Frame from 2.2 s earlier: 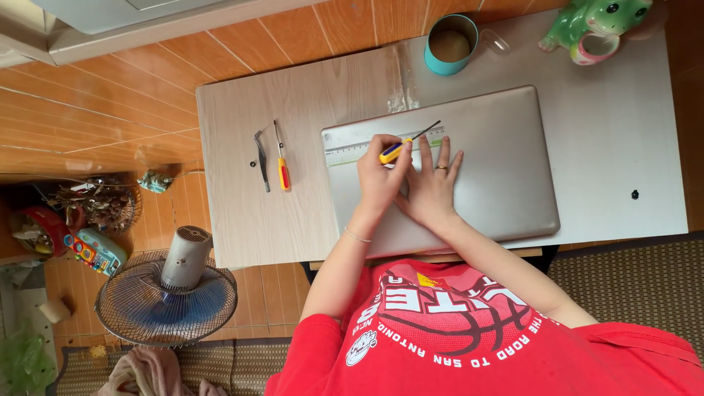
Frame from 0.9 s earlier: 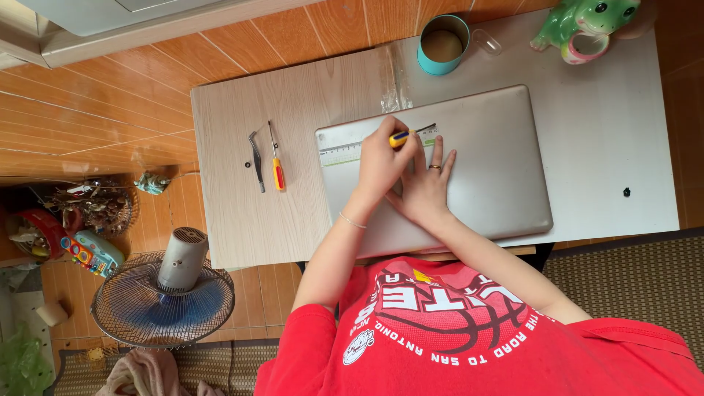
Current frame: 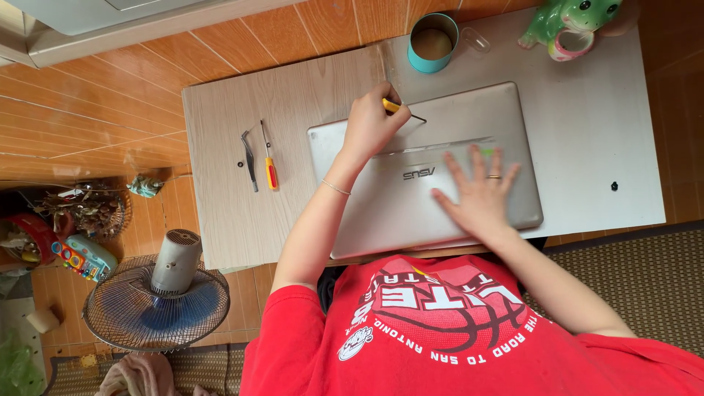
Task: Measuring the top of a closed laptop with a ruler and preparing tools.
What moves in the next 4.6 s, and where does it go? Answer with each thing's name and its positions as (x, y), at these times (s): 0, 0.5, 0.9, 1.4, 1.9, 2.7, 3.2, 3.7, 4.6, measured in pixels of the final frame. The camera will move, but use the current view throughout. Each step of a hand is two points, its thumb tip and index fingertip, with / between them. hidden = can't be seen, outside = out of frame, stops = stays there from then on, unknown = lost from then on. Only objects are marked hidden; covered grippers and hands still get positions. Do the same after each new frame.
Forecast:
clear plastic ruler with green stripe: (433, 153) (501, 134) (487, 137) (490, 126) (490, 126) (490, 125) (489, 125) (487, 125) (413, 173)
yellow and blue screwdriver: (399, 110) (400, 111) (398, 111) (398, 112) (398, 112) (400, 112) (463, 88) (480, 100) (309, 202)
left hand: (404, 108)/(394, 106) (403, 109)/(393, 107) (403, 109)/(393, 107) (402, 110)/(392, 107) (403, 110)/(393, 109) (402, 110)/(393, 107) (468, 84)/(454, 82) (486, 95)/(477, 95) (333, 211)/(331, 206)
right hand: (434, 193)/(448, 153) (449, 179)/(468, 135) (413, 191)/(430, 146) (415, 183)/(431, 137) (416, 181)/(432, 137) (416, 180)/(431, 136) (413, 182)/(431, 135) (414, 185)/(435, 134) (385, 242)/(380, 200)

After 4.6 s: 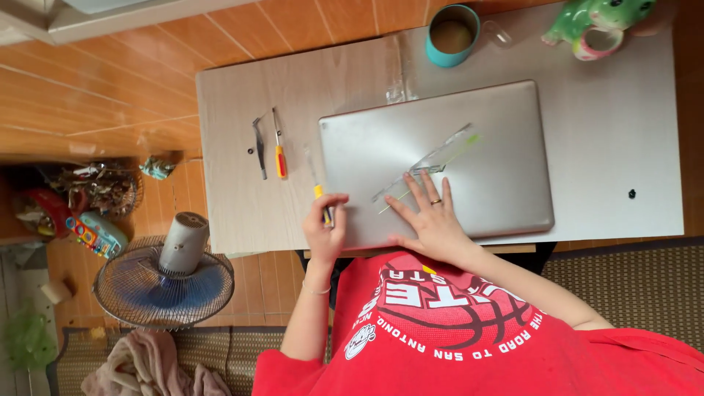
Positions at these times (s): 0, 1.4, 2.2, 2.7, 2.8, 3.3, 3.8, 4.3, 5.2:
clear plastic ruler with green stripe: (427, 169) (362, 178) (351, 177) (350, 179) (351, 179) (351, 180) stops
yellow and blue screwdriver: (319, 192) (278, 200) (284, 216) (296, 219) (297, 219) (304, 234) (309, 230) (304, 178) (314, 141)
left hand: (342, 203)/(341, 197) (291, 212)/(284, 191) (281, 230)/(278, 210) (278, 231)/(295, 211) (287, 227)/(296, 213) (308, 231)/(309, 228) (316, 221)/(314, 226) (308, 176)/(306, 173) (321, 136)/(314, 140)
right hand: (394, 237)/(391, 194) (364, 202)/(357, 144) (355, 244)/(347, 186) (354, 245)/(346, 190) (354, 245)/(346, 190) (355, 244)/(346, 190) (353, 247)/(347, 192) stops

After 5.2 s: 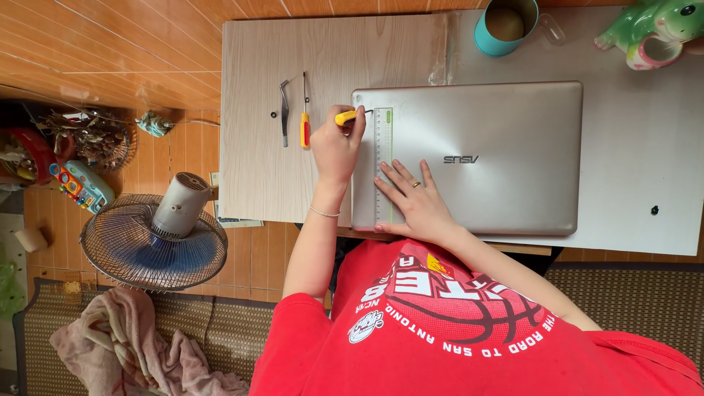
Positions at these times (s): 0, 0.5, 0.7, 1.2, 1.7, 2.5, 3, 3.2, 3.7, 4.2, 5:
silver ASUS laptop: (464, 158) (464, 158) (464, 158) (464, 158) (464, 158) (464, 158) (468, 162) (468, 165) (468, 171) stops
clear plastic ruler with green stripe: (384, 167) (384, 168) (400, 159) (395, 79) (394, 74) (391, 71) (388, 71) (386, 78) (378, 78) stops
yellow and blue screwdriver: (353, 114) (364, 103) (360, 97) (359, 102) (360, 104) (361, 104) (360, 107) (359, 115) (361, 131) stops
left hand: (362, 110)/(353, 113) (373, 95)/(360, 101) (372, 91)/(360, 99) (372, 96)/(359, 101) (373, 96)/(359, 103) (373, 97)/(360, 106) (372, 100)/(359, 110) (371, 109)/(358, 118) (371, 123)/(359, 133) stops
right hand: (378, 228)/(377, 179) (378, 228)/(377, 179) (390, 216)/(391, 167) (385, 146)/(388, 90) (389, 140)/(392, 92) (390, 136)/(386, 93) (389, 140)/(385, 95) (387, 147)/(383, 104) (388, 145)/(382, 104) (384, 140)/(379, 100) (384, 140)/(380, 100)

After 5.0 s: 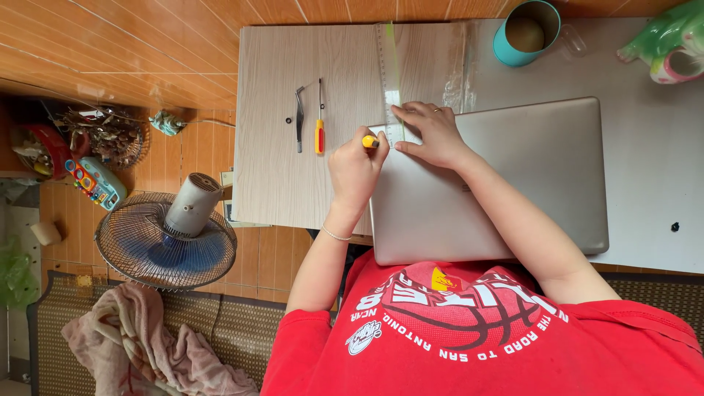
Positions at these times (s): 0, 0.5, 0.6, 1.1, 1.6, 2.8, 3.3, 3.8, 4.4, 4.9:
silver ASUS laptop: (485, 183) (488, 184) (488, 184) (488, 184) (488, 184) (464, 157) (460, 147) (454, 143) stops
clear plastic ruler with green stripe: (391, 86) (392, 90) (392, 89) (419, 121) (584, 169) (566, 152) (566, 152) (561, 154) stops
yellow and blue screwdriver: (372, 142) (366, 134) (369, 133) (371, 154) (462, 173) (368, 145) (414, 158) (447, 176) stops
left hand: (384, 135)/(372, 142) (378, 126)/(368, 135) (379, 127)/(369, 136) (387, 161)/(384, 149) (468, 189)/(474, 178) (386, 165)/(379, 156) (421, 178)/(423, 166) (452, 194)/(454, 185) stops
right hand: (396, 149)/(393, 110) (398, 151)/(394, 112) (398, 151)/(394, 113) (441, 178)/(431, 147) (574, 223)/(580, 198) (521, 241)/(584, 187) (545, 219)/(583, 165) (537, 213)/(540, 165) (533, 224)/(538, 168) (533, 225)/(539, 169)

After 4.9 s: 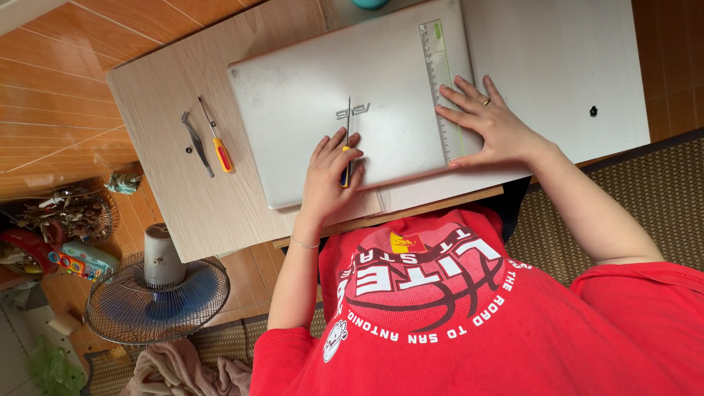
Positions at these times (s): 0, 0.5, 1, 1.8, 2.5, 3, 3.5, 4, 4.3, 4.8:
clear plastic ruler with green stripe: (443, 93) (444, 96) (443, 99) (439, 107) (439, 108) (437, 107) (433, 57) (419, 11) (420, 9) (455, 71)
yellow and blue screwdriver: (347, 150) (347, 150) (347, 153) (375, 70) (391, 48) (398, 34) (400, 20) (400, 19) (400, 19) (211, 146)
left hand: (358, 167)/(357, 156) (359, 167)/(358, 155) (361, 168)/(362, 152) (393, 62)/(381, 54) (406, 40)/(395, 37) (409, 31)/(398, 28) (415, 21)/(401, 18) (416, 14)/(402, 15) (416, 18)/(402, 16) (236, 130)/(231, 128)
right hand: (451, 169)/(436, 110) (452, 171)/(437, 112) (451, 172)/(440, 104) (448, 176)/(435, 108) (446, 176)/(434, 108) (445, 177)/(433, 109) (439, 129)/(426, 56) (425, 85)/(412, 10) (423, 84)/(413, 20) (464, 127)/(456, 75)

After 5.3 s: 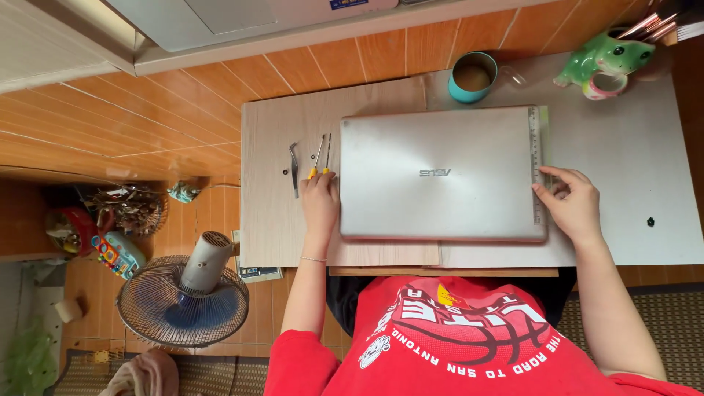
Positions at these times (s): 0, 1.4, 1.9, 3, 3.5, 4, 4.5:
silver ASUS laptop: (439, 173) (443, 177) (446, 179) (471, 197) (416, 160) (537, 162) (464, 198)
clear plastic ruler with green stripe: (540, 165) (592, 153) (592, 153) (592, 153) (592, 153) hidden hidden
left hand: (331, 182)/(333, 173) (352, 221)/(342, 207) (370, 230)/(351, 207) (319, 213)/(326, 189) unknown
right hand: (535, 187)/(541, 169) (546, 229)/(565, 218) (544, 219)/(564, 218) (630, 234)/(638, 206) (502, 287)/(526, 252) (443, 300)/(439, 276) (407, 274)/(401, 280)

